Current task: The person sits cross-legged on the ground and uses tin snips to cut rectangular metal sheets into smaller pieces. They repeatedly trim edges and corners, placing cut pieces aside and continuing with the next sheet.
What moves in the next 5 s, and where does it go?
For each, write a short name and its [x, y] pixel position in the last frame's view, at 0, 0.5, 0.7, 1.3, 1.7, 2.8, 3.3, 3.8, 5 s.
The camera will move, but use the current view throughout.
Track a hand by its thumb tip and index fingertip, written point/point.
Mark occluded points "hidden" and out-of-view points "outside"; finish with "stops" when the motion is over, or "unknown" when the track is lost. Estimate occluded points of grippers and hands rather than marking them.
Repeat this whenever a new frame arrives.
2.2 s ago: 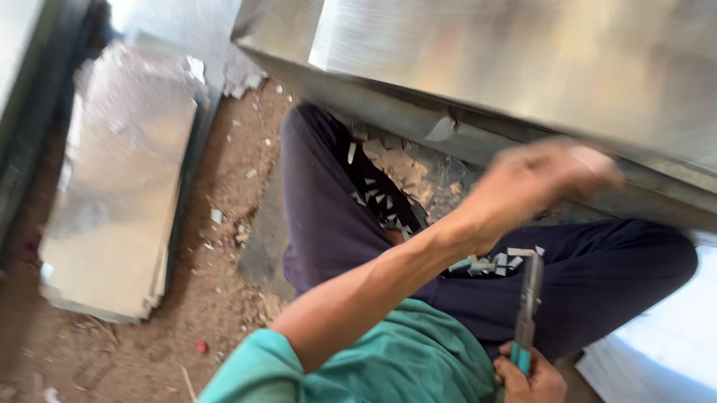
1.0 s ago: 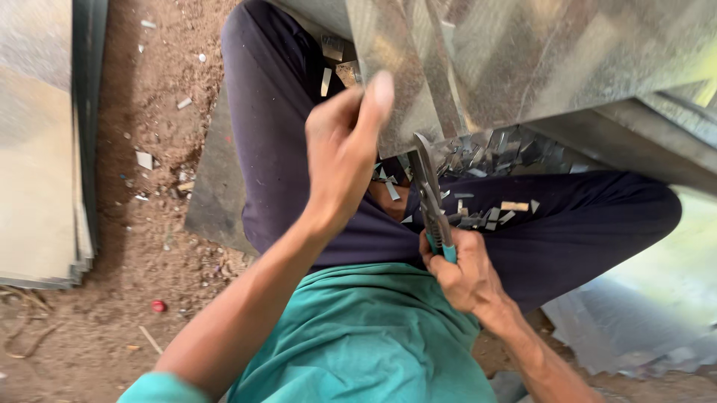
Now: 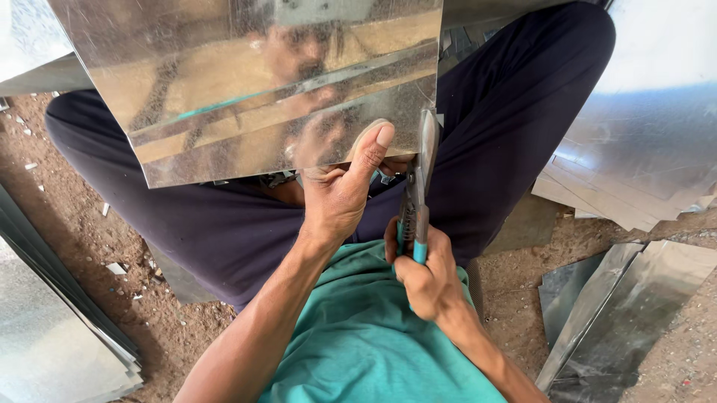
tin snips with teal handles: [419, 196] [422, 223] [448, 215] [446, 213] [445, 203] [361, 200] [451, 243] [416, 243] [351, 256]
shiny metal sheet with crosswise bands: [269, 78] [173, 91] [173, 107] [330, 86] [329, 92] [43, 209] [120, 186] [131, 158] [244, 91]
left hand: [383, 140]/[384, 130] [374, 138]/[361, 140] [384, 144]/[369, 137] [425, 145]/[428, 135] [429, 137]/[433, 128] [230, 237]/[189, 181] [297, 246]/[287, 220] [203, 232]/[193, 192] [233, 229]/[212, 205]
right hand: [397, 264]/[387, 250] [425, 264]/[424, 256] [431, 273]/[428, 266] [421, 270]/[407, 246] [423, 257]/[408, 244] [400, 244]/[402, 234] [466, 302]/[450, 278] [440, 300]/[423, 285] [376, 295]/[377, 288]

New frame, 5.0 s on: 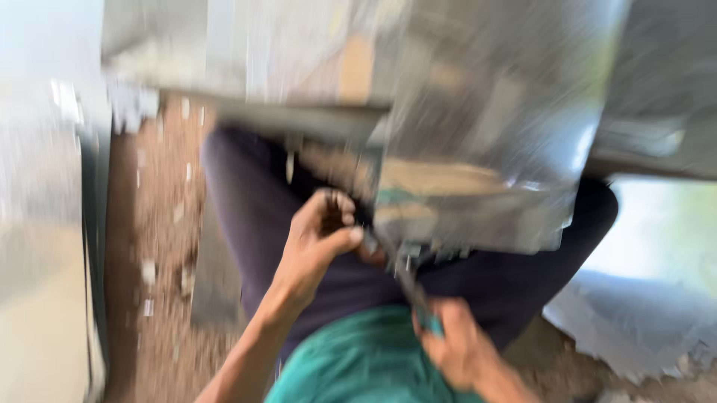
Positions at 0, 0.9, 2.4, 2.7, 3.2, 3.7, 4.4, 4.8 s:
tin snips with teal handles: [410, 285] [439, 289] [369, 212] [384, 223] [433, 236] [443, 224] [458, 251] [461, 235]
shiny metal sheet with crosswise bands: [493, 123] outside hidden hidden [614, 387] stops
metal sheet with yellow spot: hidden [569, 71] [399, 45] [409, 57] [362, 86] [369, 89] [344, 53] [415, 81]
left hand: [368, 216]/[353, 192] [631, 383]/[625, 373] [295, 164]/[303, 157] [277, 88]/[293, 134] [422, 147]/[400, 107] [430, 157]/[435, 144] [399, 167]/[396, 152] [484, 167]/[488, 162]
right hand: [426, 327]/[424, 323] [444, 333]/[438, 333] [366, 271]/[362, 263] [383, 270]/[385, 263] [400, 282]/[401, 232] [409, 254]/[406, 253] [435, 297]/[430, 292] [424, 277]/[420, 249]

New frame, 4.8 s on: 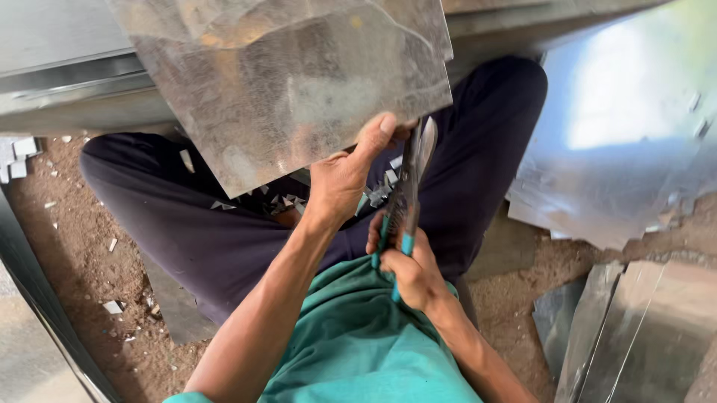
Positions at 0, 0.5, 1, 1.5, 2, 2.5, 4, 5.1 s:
tin snips with teal handles: [407, 201] [415, 185] [376, 229] [332, 191] [328, 161] [445, 204] [405, 232] [316, 203]
metal sheet with yellow spot: [291, 78] [281, 92] [233, 82] [182, 73] [222, 64] [280, 83] hidden hidden
mottled grey metal sheet: hidden hidden hidden hidden hidden hidden outside [167, 104]
left hand: [386, 133]/[394, 124] [386, 127]/[389, 116] [206, 173]/[203, 155] [199, 206]/[155, 163] [228, 189]/[189, 149] [320, 156]/[314, 154] [335, 119]/[339, 90] [185, 250]/[188, 232]
right hand: [388, 257]/[375, 232] [401, 238]/[390, 229] [410, 281]/[386, 253] [380, 242]/[352, 219] [369, 203]/[370, 193] [465, 256]/[447, 236] [415, 264]/[413, 263] [357, 229]/[339, 215]

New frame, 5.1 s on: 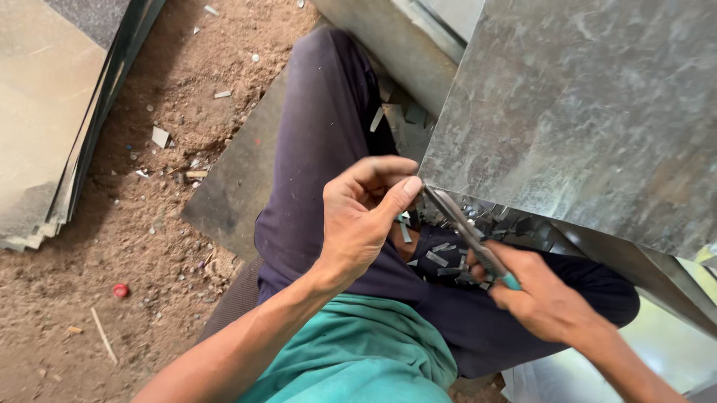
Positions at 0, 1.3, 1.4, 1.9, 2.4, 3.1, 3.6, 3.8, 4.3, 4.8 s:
tin snips with teal handles: [470, 237] [458, 330] [467, 317] [469, 258] [485, 272] [524, 287] [485, 306] [477, 265] [459, 248] [464, 295]
mottled grey metal sheet: [588, 112] [553, 129] [586, 135] [573, 149] [579, 152] [522, 127] [559, 136] [554, 129] [537, 124] [539, 139]
left hand: [414, 180]/[414, 165] [519, 201]/[519, 205] [497, 183]/[493, 179] [448, 191]/[452, 183] [506, 120]/[481, 156] [574, 229]/[574, 220] [476, 166]/[462, 161] [454, 204]/[441, 145] [446, 202]/[445, 143] [445, 212]/[452, 185]
right hand: [492, 292]/[470, 261] [454, 381]/[452, 376] [462, 365]/[458, 341] [473, 316]/[462, 296] [494, 327]/[480, 305] [489, 320]/[484, 303] [482, 368]/[463, 325] [483, 330]/[455, 281] [463, 305]/[451, 289] [455, 337]/[453, 331]

